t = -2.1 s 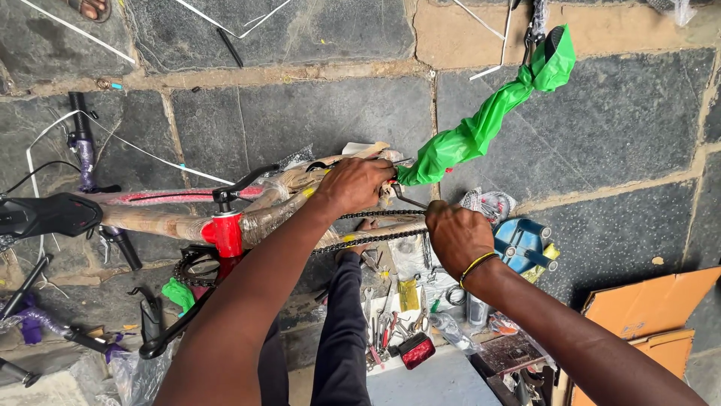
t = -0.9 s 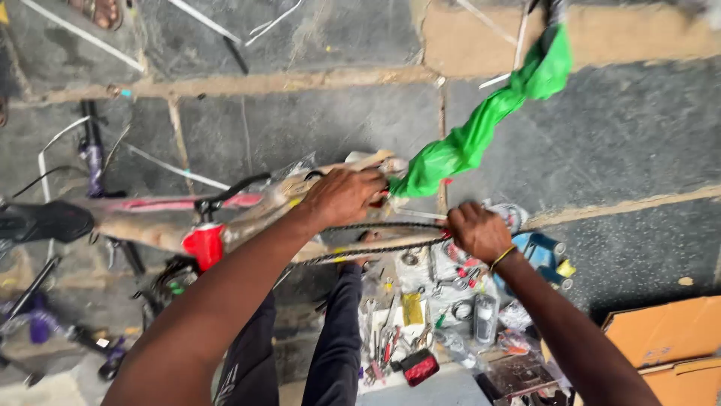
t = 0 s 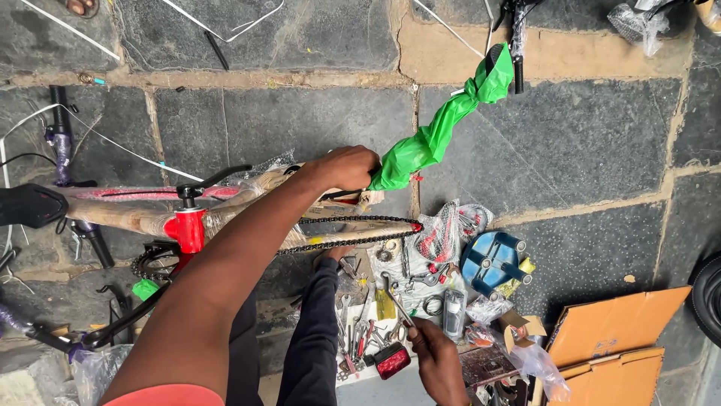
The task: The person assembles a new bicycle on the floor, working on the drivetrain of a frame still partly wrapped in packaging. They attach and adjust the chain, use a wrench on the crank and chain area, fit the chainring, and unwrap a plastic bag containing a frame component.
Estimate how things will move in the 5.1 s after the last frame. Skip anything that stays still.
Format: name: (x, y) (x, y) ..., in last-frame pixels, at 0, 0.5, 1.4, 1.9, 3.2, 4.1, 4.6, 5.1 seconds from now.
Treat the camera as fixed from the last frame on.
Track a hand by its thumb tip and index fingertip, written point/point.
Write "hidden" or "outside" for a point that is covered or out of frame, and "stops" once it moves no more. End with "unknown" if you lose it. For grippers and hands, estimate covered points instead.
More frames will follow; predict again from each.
offset steel ring wrench: (401, 309) (405, 297) (388, 197) hidden (373, 198) (387, 214) (397, 207) (395, 210)
red bicycle frame wrapped in brown paper: (220, 220) (226, 216) (208, 209) (205, 199) (214, 195) (211, 196) (217, 201) (214, 196)
kickstand in green plastic bag: (439, 130) (446, 126) (424, 109) (429, 115) (403, 125) (402, 108) stops
left hand: (365, 178)/(367, 178) (362, 181)/(372, 178) (343, 168)/(349, 167) (339, 171)/(343, 175) (333, 168)/(351, 172) (336, 170)/(350, 175) (338, 178)/(352, 180) (338, 170)/(354, 171)
right hand: (412, 330)/(412, 322) (418, 315)/(419, 310) (411, 218)/(405, 200) (395, 202)/(385, 194) (396, 222)/(391, 200) (419, 234)/(407, 214) (424, 220)/(412, 196) (429, 236)/(418, 217)

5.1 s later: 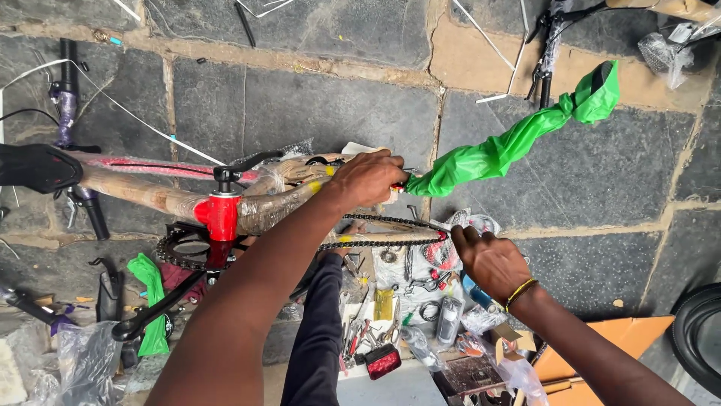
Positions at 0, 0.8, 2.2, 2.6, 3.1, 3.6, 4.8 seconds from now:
offset steel ring wrench: (437, 226) (433, 213) (424, 222) (429, 209) (432, 213) (436, 216) (425, 215)
red bicycle frame wrapped in brown paper: (256, 213) (252, 213) (252, 208) (256, 208) (259, 212) (259, 209) (239, 220)
right hand: (475, 253)/(462, 233) (470, 245)/(451, 213) (453, 231)/(448, 221) (463, 239)/(456, 210) (444, 211)/(441, 209) (468, 247)/(464, 231) (447, 217)/(449, 211)

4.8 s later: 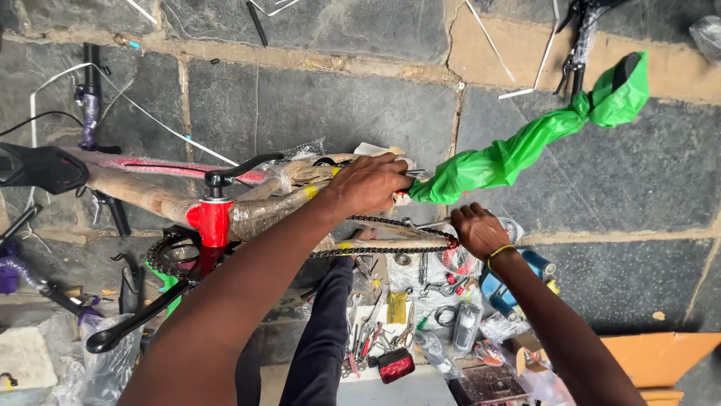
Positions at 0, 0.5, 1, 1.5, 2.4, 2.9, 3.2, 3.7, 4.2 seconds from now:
offset steel ring wrench: (434, 222) (443, 219) (440, 221) (466, 213) (421, 231) (418, 236) (438, 238) (424, 230) (424, 222)
red bicycle frame wrapped in brown paper: (248, 219) (260, 206) (264, 206) (275, 203) (240, 219) (237, 224) (240, 236) (239, 223) (244, 222)
left hand: (386, 197)/(405, 189) (390, 193)/(411, 186) (392, 190)/(408, 189) (399, 186)/(411, 185) (380, 204)/(387, 198) (375, 209)/(388, 197) (371, 215)/(389, 205) (369, 203)/(385, 194) (371, 202)/(391, 188)
right hand: (456, 226)/(459, 220) (475, 251)/(472, 231) (464, 252)/(466, 229) (476, 228)/(494, 223) (452, 264)/(450, 234) (444, 264)/(449, 256) (445, 234)/(464, 240) (455, 257)/(447, 235) (445, 245)/(460, 234)

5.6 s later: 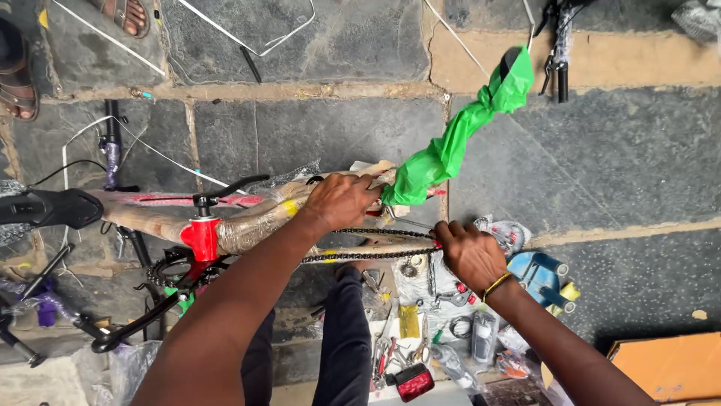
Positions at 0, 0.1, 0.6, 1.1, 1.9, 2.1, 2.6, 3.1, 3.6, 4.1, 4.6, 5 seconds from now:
offset steel ring wrench: (419, 224) (416, 224) (422, 219) (416, 222) (421, 228) (410, 230) (355, 246) (482, 152) (508, 178) outside (412, 355) (416, 297)
small steel spanner: hidden hidden hidden hidden hidden hidden (299, 200) (289, 207) (283, 197) outside (357, 346) (403, 279)
red bicycle frame wrapped in brown paper: (237, 232) (237, 235) (236, 237) (238, 241) (246, 251) (240, 245) (257, 244) (247, 256) (317, 231) stops
kickstand in green plastic bag: (457, 138) (457, 138) (457, 138) (457, 138) (457, 138) (457, 138) (457, 138) (452, 224) (502, 180) stops
left hand: (360, 209)/(376, 194) (359, 211)/(374, 194) (357, 212)/(374, 191) (361, 215)/(374, 196) (359, 218)/(380, 199) (363, 222)/(378, 198) (297, 217)/(294, 207) (286, 215)/(284, 212) (288, 214)/(286, 209) outside (370, 358)/(376, 341) (346, 343)/(348, 326)
right hand: (450, 246)/(442, 231) (447, 247)/(441, 235) (455, 237)/(454, 227) (440, 240)/(440, 230) (433, 231)/(454, 241) (422, 242)/(439, 246) (356, 268)/(371, 266) (477, 176)/(479, 161) (498, 219)/(504, 205) outside (432, 308)/(430, 314) (435, 309)/(441, 309)

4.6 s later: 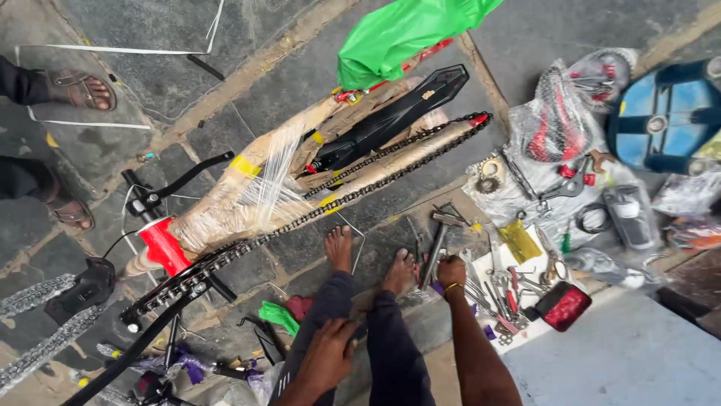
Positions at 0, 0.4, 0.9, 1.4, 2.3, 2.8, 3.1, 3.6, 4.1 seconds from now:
offset steel ring wrench: (416, 323) (416, 249) hidden hidden hidden hidden hidden hidden hidden
small steel spanner: (242, 362) (295, 242) (295, 242) (295, 242) (295, 242) (295, 242) (295, 242) (295, 242) hidden
red bicycle frame wrapped in brown paper: (208, 226) (208, 226) (207, 231) (218, 205) (189, 197) (198, 239) stops
black bicycle chain: (315, 209) (315, 209) (315, 209) (315, 209) (315, 209) (315, 209) (315, 209) (315, 209) (261, 213)
strip of clear plastic wrap: (274, 175) (274, 175) (275, 203) outside hidden hidden (341, 287) (341, 287) hidden
left hand: (351, 346)/(355, 322) (319, 336)/(316, 315) (119, 265)/(116, 217) (145, 245)/(149, 194) (123, 222)/(121, 179) outside unknown
right hand: (444, 254)/(446, 262) (443, 255)/(452, 252) (234, 176)/(241, 195) unknown

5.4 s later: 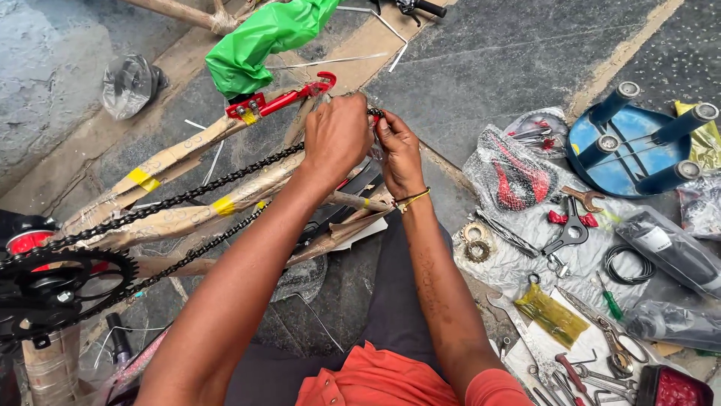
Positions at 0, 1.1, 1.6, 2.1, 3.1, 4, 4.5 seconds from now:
black bicycle chain: (191, 220) (141, 245) stops
left hand: (366, 119)/(356, 116) (48, 374)/(47, 368) (137, 404)/(111, 391) (84, 300)/(84, 297) (73, 325)/(75, 315) (130, 323)/(128, 317) (224, 323)/(220, 318)
right hand: (383, 120)/(376, 109) (406, 159)/(411, 149) (258, 348)/(251, 329) (8, 303)/outside outside outside outside

